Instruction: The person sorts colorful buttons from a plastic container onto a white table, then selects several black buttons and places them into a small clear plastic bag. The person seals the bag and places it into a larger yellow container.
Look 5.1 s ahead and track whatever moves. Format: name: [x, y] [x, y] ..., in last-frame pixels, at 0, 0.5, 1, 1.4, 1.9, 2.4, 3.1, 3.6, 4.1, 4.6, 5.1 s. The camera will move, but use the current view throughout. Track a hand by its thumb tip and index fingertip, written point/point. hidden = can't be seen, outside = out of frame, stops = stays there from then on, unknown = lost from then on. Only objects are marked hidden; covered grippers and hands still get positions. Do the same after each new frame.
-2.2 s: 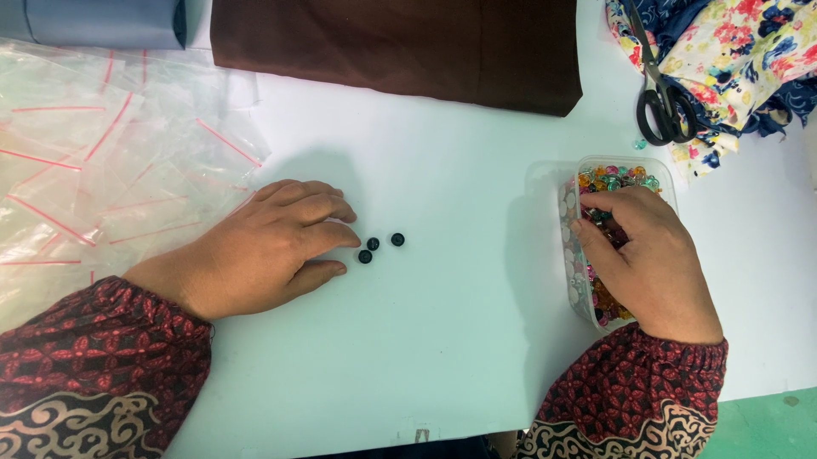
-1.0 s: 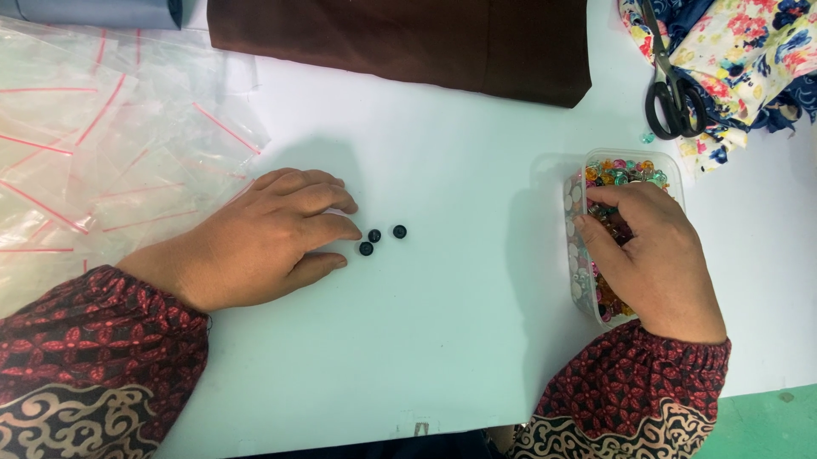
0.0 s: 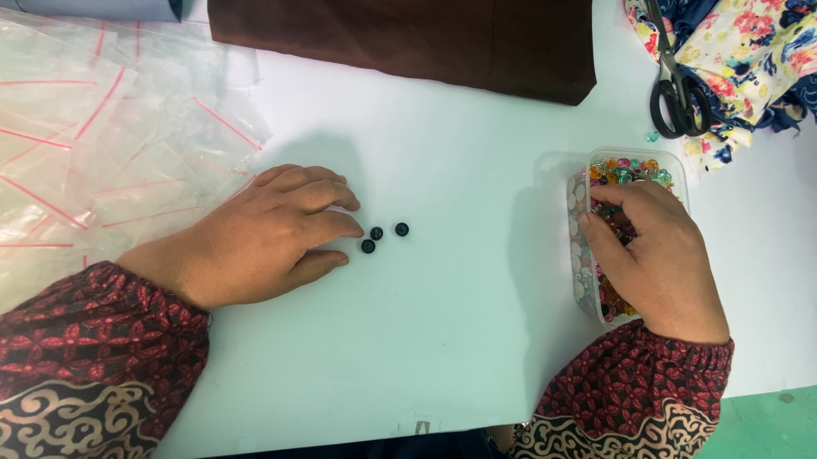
left hand: [342, 261]/[354, 236] [343, 260]/[353, 235] [342, 258]/[355, 232] [341, 257]/[353, 233] [338, 258]/[351, 233] [374, 260]/[385, 243] [604, 181]/[603, 178] [600, 178]/[593, 176] [585, 192]/[583, 174] [598, 199]/[609, 186] [431, 274]/[434, 262]
right hand: [593, 219]/[592, 189] [607, 224]/[591, 203] [650, 215]/[624, 201] [615, 203]/[611, 169] [604, 196]/[602, 165] [608, 200]/[605, 185] [602, 204]/[607, 189] [631, 204]/[637, 193] [641, 205]/[648, 194] [646, 203]/[654, 194] [542, 266]/[546, 262]

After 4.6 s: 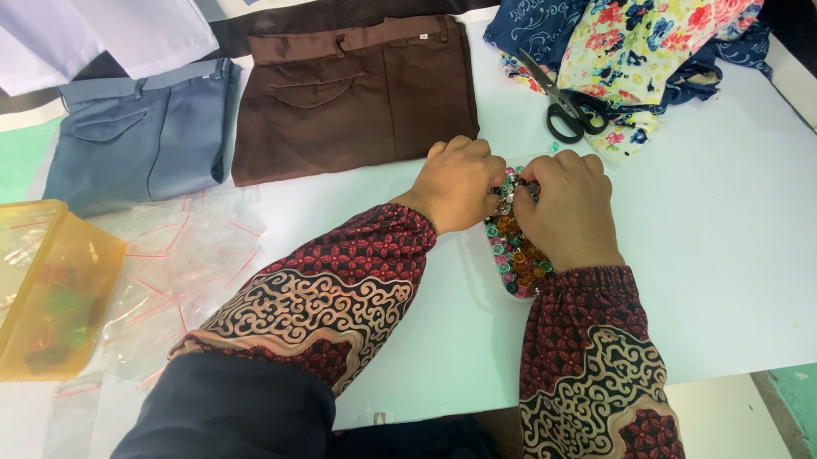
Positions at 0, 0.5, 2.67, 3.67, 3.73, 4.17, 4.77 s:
black button: hidden [354, 270] hidden [313, 276] stops
black button: hidden [404, 245] hidden [336, 270] stops
black button: hidden hidden hidden [468, 273] [468, 273] [471, 279] [425, 260]
left hand: [489, 201]/[491, 188] [348, 276]/[348, 267] [314, 302]/[312, 289] [457, 281]/[453, 254] [458, 280]/[453, 254] [464, 270]/[465, 272] [482, 257]/[474, 270]
right hand: [523, 191]/[528, 183] [395, 244]/[396, 242] [422, 456]/[422, 456] [492, 251]/[489, 210] [491, 270]/[488, 221] [500, 249]/[502, 237] [517, 264]/[529, 269]

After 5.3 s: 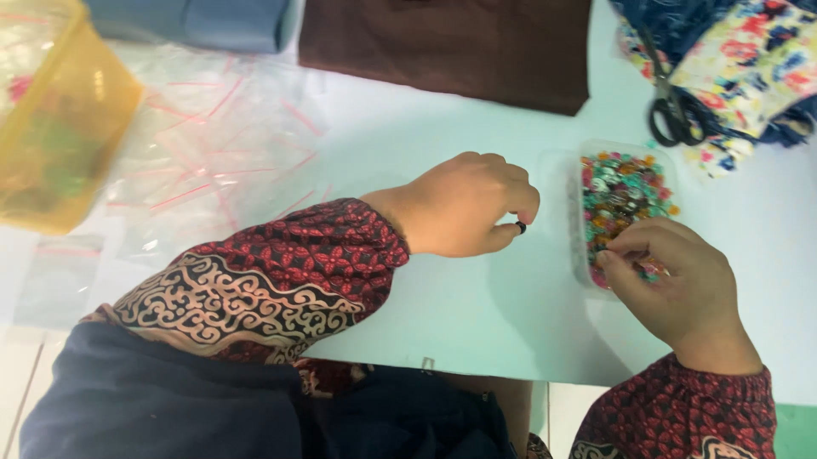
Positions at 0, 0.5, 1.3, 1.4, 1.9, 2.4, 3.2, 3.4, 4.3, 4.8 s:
black button: [521, 227] [396, 200] stops
left hand: [509, 224]/[517, 227] [387, 198]/[390, 195] [391, 204]/[399, 192] [394, 200]/[402, 188] [596, 248]/[578, 175] [587, 250]/[567, 173] [580, 246]/[568, 173] [572, 236]/[570, 174] [569, 235]/[572, 178] [545, 188]/[560, 178]
right hand: [604, 256]/[606, 258] [420, 193]/[428, 195] [589, 193]/[594, 164] [588, 206]/[589, 179] [643, 212]/[619, 196] [583, 197]/[578, 195] [582, 206]/[568, 203] [594, 203]/[590, 197] [574, 213]/[575, 208] [572, 202]/[571, 181]

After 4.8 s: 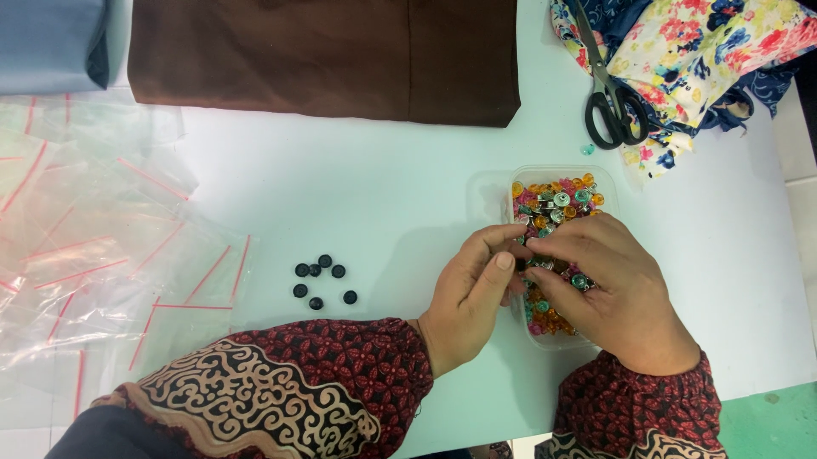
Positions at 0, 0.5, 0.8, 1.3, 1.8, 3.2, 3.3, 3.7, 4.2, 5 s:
black button: hidden hidden hidden [557, 261] [532, 354] [354, 291] [347, 290] [347, 290] [347, 290] [348, 303]
left hand: [506, 256]/[522, 231] [502, 268]/[524, 245] [503, 271]/[526, 246] [505, 274]/[534, 254] [517, 313]/[548, 305] [344, 265]/[364, 241] [352, 294]/[363, 243] [337, 321]/[371, 256] [315, 265]/[365, 237] [319, 264]/[367, 247]
right hand: [539, 267]/[537, 243] [542, 258]/[530, 230] [540, 249]/[532, 247] [565, 261]/[560, 248] [543, 347]/[551, 338] [376, 267]/[365, 263] [381, 283]/[361, 264] [378, 308]/[356, 268] [373, 308]/[352, 277] [367, 311]/[355, 291]

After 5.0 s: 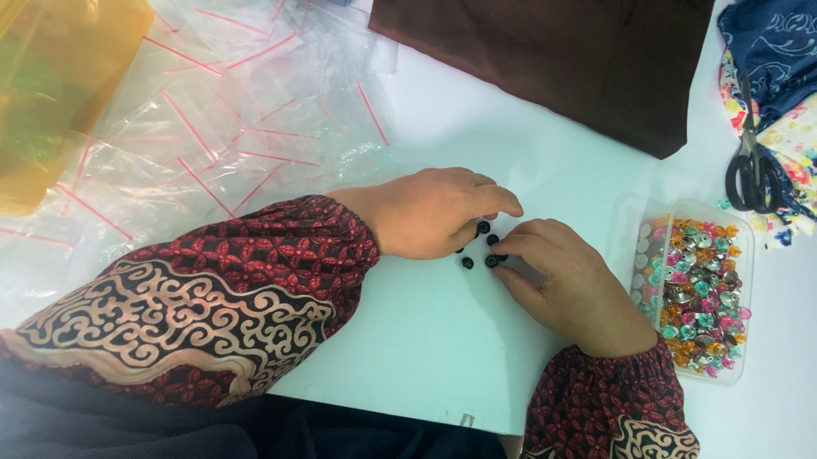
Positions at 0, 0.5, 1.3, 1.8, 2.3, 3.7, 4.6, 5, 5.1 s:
left hand: [469, 217]/[516, 214] [475, 218]/[515, 218] [476, 228]/[509, 223] stops

